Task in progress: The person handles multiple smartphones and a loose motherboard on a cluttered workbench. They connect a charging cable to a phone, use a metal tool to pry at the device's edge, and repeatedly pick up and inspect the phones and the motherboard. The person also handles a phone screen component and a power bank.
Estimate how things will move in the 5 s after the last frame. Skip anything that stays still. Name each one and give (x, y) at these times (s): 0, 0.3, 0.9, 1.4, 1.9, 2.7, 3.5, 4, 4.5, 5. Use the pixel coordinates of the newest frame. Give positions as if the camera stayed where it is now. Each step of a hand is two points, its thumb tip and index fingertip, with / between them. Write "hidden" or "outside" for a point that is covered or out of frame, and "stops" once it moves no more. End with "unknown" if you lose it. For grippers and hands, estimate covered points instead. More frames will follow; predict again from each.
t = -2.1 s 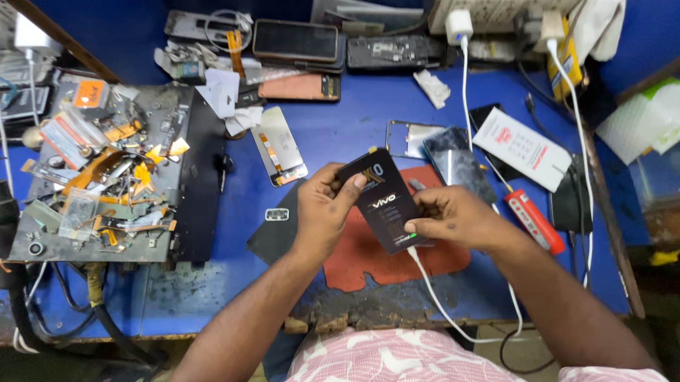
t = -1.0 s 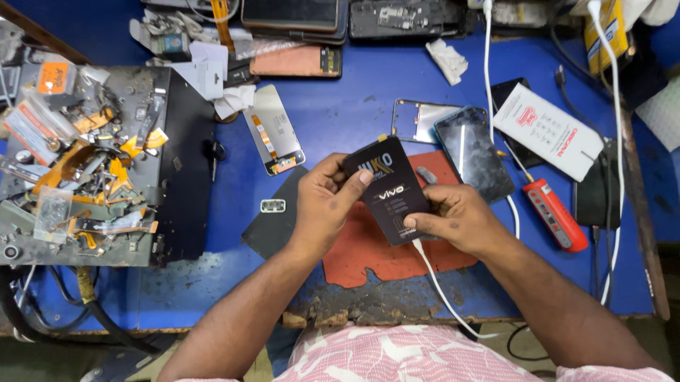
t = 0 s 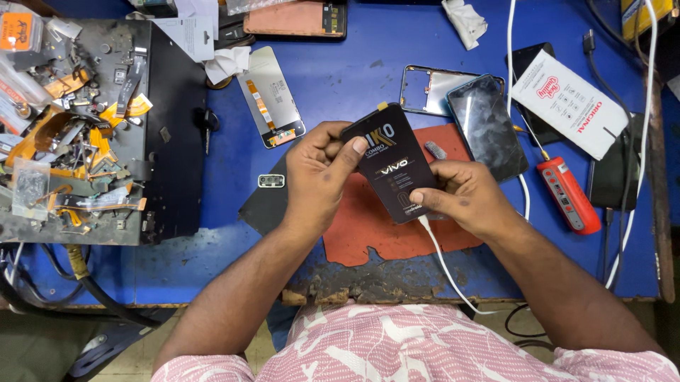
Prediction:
black Vivo phone with printed screen film: (394, 164) (391, 157) (398, 168) (396, 170) (401, 135) (404, 124) (397, 136) (559, 120) (552, 113) (569, 108)
left hand: (359, 141)/(363, 132) (354, 138)/(357, 130) (360, 145)/(359, 122) (359, 146)/(357, 131) (383, 160)/(377, 134) (400, 185)/(399, 176) (394, 175)/(400, 154) (391, 166)/(395, 154) (391, 168)/(394, 157) (403, 179)/(407, 167)
right hand: (417, 197)/(410, 186) (420, 189)/(413, 176) (419, 191)/(424, 177) (419, 192)/(424, 178) (426, 177)/(423, 164) (428, 172)/(422, 155) (426, 183)/(418, 158) (580, 122)/(583, 123) (583, 127)/(600, 121) (467, 169)/(513, 113)

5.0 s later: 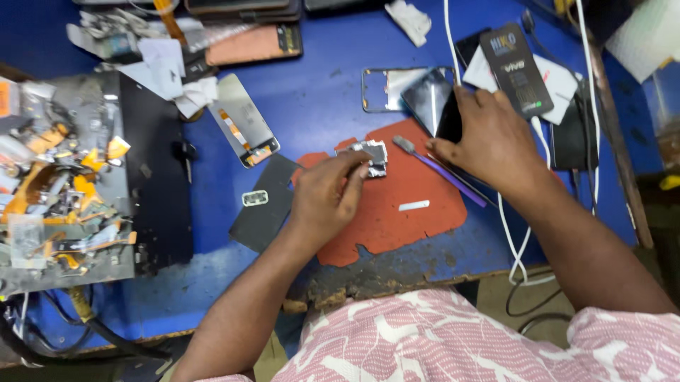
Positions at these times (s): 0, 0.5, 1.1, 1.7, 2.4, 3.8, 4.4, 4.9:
blue smartphone with black screen: (437, 107) (368, 141) (406, 107) (417, 93) (445, 90) (419, 97) (404, 110) (400, 115)
left hand: (363, 169)/(366, 157) (338, 135)/(338, 124) (336, 145)/(332, 112) outside (267, 142)/(275, 137) (314, 164)/(322, 154) (317, 166)/(323, 156) (317, 168)/(325, 159)
right hand: (430, 149)/(463, 88) (381, 175)/(379, 104) (426, 123)/(398, 96) (438, 117)/(416, 91) (444, 97)/(454, 54) (421, 125)/(422, 81) (408, 135)/(409, 93) (408, 139)/(408, 101)

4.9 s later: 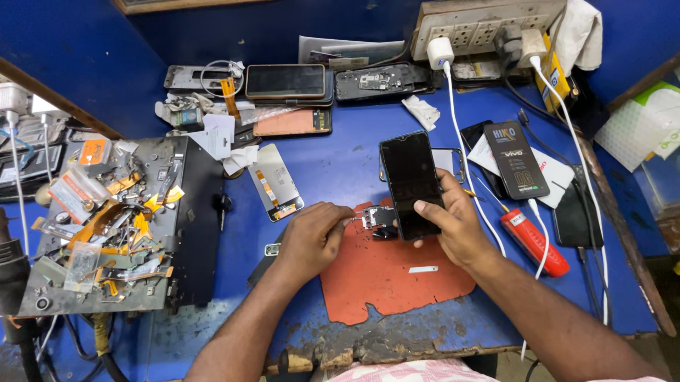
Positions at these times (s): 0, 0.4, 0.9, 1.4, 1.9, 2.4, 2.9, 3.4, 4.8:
blue smartphone with black screen: (412, 186) (412, 188) (392, 195) (394, 209) (403, 177) (419, 166) (432, 164) (444, 172) (440, 177)
left hand: (342, 222)/(349, 215) (342, 223)/(350, 215) (346, 211)/(351, 187) (343, 215)/(345, 190) (353, 228)/(362, 216) (350, 227)/(359, 217) stops
right hand: (418, 203)/(418, 175) (417, 203)/(417, 174) (406, 217)/(400, 181) (410, 214)/(389, 186) (420, 210)/(411, 163) (425, 206)/(425, 155) (477, 167)/(420, 163) (480, 161)/(420, 168) (475, 167)/(419, 167)

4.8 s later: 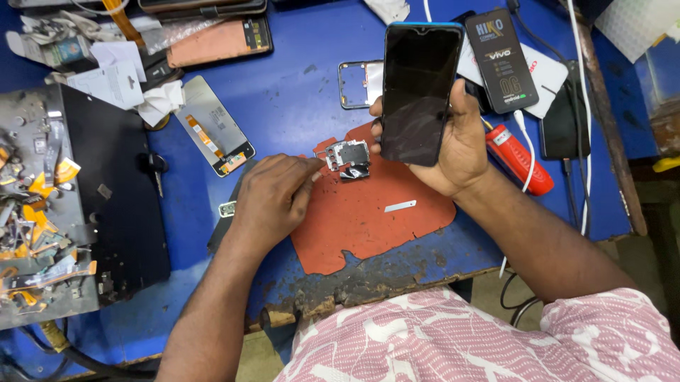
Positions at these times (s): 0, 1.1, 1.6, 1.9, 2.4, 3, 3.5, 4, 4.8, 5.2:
blue smartphone with black screen: (419, 94) (408, 79) (403, 71) (403, 73) (415, 71) (421, 68) (414, 68) (425, 53) (418, 72) (387, 103)
left hand: (312, 178)/(320, 164) (314, 180)/(320, 164) (312, 182)/(320, 167) (315, 174)/(313, 138) (323, 182)/(330, 140) (322, 191)/(322, 128) (332, 202)/(307, 126) (148, 146)/(191, 74) (243, 169)/(261, 95) (318, 175)/(320, 156)
right hand: (466, 76)/(390, 82) (395, 112)/(441, 59) (400, 112)/(431, 81) (414, 111)/(427, 81) (421, 83)/(406, 71) (444, 69)/(421, 98) (441, 68)/(421, 101) (444, 60)/(432, 97) (424, 82)/(421, 94) (387, 127)/(379, 97)

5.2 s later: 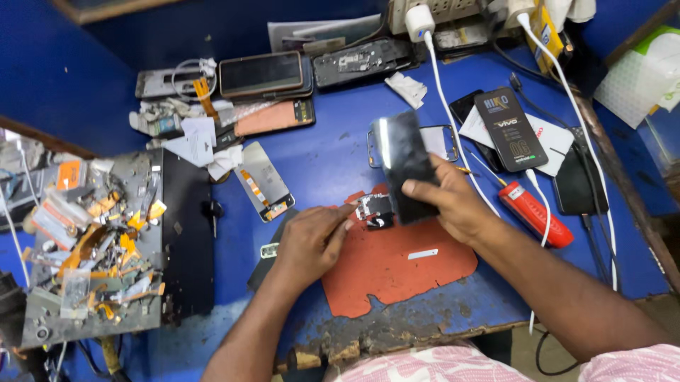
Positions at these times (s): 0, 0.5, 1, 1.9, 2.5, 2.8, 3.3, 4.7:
blue smartphone with black screen: (407, 168) (374, 212) (372, 216) (414, 157) (425, 162) (430, 167) (428, 168) (449, 168)
left hand: (349, 223)/(352, 207) (331, 209)/(337, 193) (331, 210)/(339, 195) (304, 198)/(328, 174) (322, 208)/(336, 184) (326, 212)/(338, 188) (329, 216)/(339, 191) (335, 220)/(339, 192)
right hand: (407, 186)/(400, 164) (387, 234)/(371, 208) (386, 239)/(371, 211) (424, 177)/(412, 149) (465, 152)/(403, 157) (469, 156)/(410, 163) (470, 154)/(408, 159) (486, 148)/(438, 161)

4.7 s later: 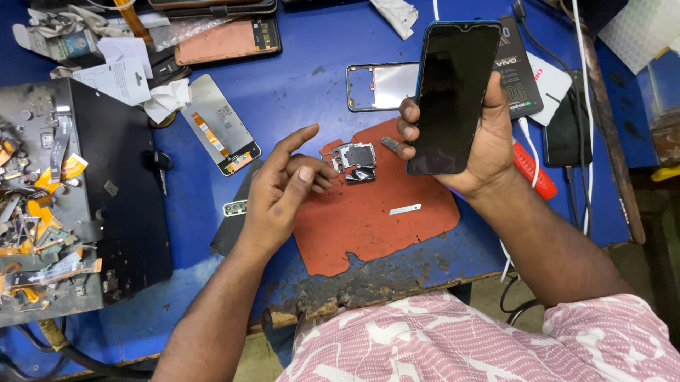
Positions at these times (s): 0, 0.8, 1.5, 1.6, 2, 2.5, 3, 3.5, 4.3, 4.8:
blue smartphone with black screen: (452, 99) (427, 109) (423, 109) (423, 109) (422, 110) (421, 111) (422, 112) (421, 113) (407, 122) (410, 113)
right hand: (501, 73)/(438, 90) (475, 79)/(397, 96) (472, 83)/(402, 101) (472, 82)/(401, 102) (470, 83)/(399, 103) (468, 85)/(395, 108) (468, 86)/(397, 111) (469, 90)/(399, 117) (452, 101)/(387, 121) (450, 91)/(385, 113)

